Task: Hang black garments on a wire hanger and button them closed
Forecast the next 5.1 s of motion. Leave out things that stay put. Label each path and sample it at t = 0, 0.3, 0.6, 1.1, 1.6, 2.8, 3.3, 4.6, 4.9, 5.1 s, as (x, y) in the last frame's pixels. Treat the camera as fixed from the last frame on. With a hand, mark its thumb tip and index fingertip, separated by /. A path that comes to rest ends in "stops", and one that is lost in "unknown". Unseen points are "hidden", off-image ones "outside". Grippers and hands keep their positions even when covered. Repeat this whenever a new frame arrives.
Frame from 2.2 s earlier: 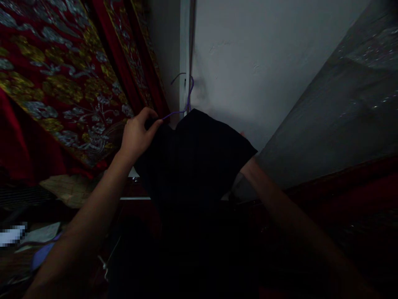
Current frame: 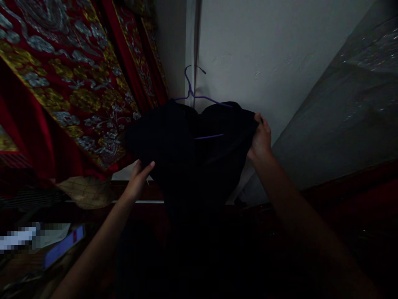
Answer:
black short-sleeved garment: (190, 166) (194, 181) (179, 177) (177, 175) (189, 170) (190, 173) (189, 173) (180, 165) (187, 174) (193, 182)
purple wire hanger: (190, 112) (190, 130) stops
left hand: (155, 160)/(154, 155) (169, 181)/(166, 177) (167, 195)/(165, 194) (164, 203)/(146, 195) (191, 202)/(192, 195) (188, 209)/(188, 206) (190, 208)/(193, 208) unknown
right hand: (257, 115)/(251, 117) (250, 143)/(246, 141) (200, 181)/(198, 189) (188, 200)/(193, 217) (194, 195)/(192, 203) (188, 202)/(186, 209) (194, 199)/(193, 207) (191, 169)/(191, 177) (189, 190)/(189, 199) (195, 201)/(198, 212)

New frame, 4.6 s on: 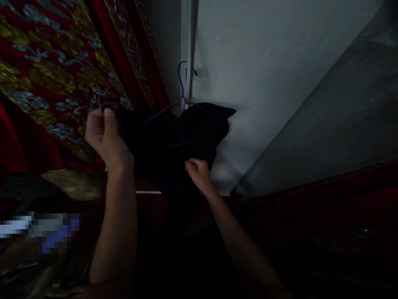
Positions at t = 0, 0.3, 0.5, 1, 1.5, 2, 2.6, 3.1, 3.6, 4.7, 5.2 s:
black short-sleeved garment: (174, 158) (182, 167) (188, 175) (191, 213) (198, 209) (181, 185) (182, 183) (182, 181) (177, 178) (190, 166) (186, 167)
right hand: (186, 162)/(186, 170) (182, 184)/(183, 194) (189, 195)/(192, 206) (199, 182)/(185, 185) (190, 178)/(207, 182) (196, 140)/(190, 135) (204, 142)/(206, 149) (204, 144)/(203, 149) (199, 143)/(201, 150) unknown

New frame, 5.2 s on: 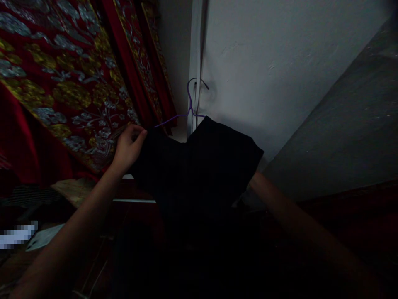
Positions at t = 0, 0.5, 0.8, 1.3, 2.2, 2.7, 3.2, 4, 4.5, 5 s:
black short-sleeved garment: (193, 179) (196, 164) (172, 200) (185, 208) (186, 179) (175, 181) (189, 182) (194, 178) (192, 178) (186, 180)
purple wire hanger: (192, 130) (171, 117) (146, 154) (180, 188) (196, 132) stops
left hand: (146, 131)/(145, 132) (149, 124)/(155, 120) (151, 134)/(150, 139) (201, 157)/(189, 171) (158, 181)/(157, 177) (153, 200)/(153, 198) (187, 215)/(181, 205) (194, 213)/(195, 212) (193, 214)/(194, 216) (200, 209)/(199, 208)

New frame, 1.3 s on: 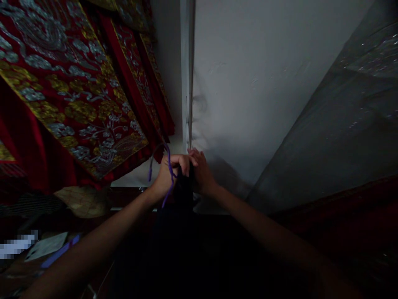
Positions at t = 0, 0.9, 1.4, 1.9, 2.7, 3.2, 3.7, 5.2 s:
black short-sleeved garment: (179, 212) (181, 184) (172, 187) (185, 187) (190, 183) (187, 184) (181, 185) (191, 172)
purple wire hanger: (172, 191) (189, 140) stops
left hand: (191, 163)/(181, 175) (155, 187)/(155, 183) (150, 205)/(151, 204) (183, 220)/(178, 211) (189, 218)/(191, 217) (189, 219)/(190, 221) (196, 214)/(195, 213) (141, 164)/(143, 170)
right hand: (186, 178)/(185, 156) (217, 161)/(227, 136) (183, 197)/(181, 192) (189, 217)/(189, 218) (193, 215)/(193, 215) (197, 204)/(194, 206) (203, 140)/(201, 143) (172, 187)/(169, 190)

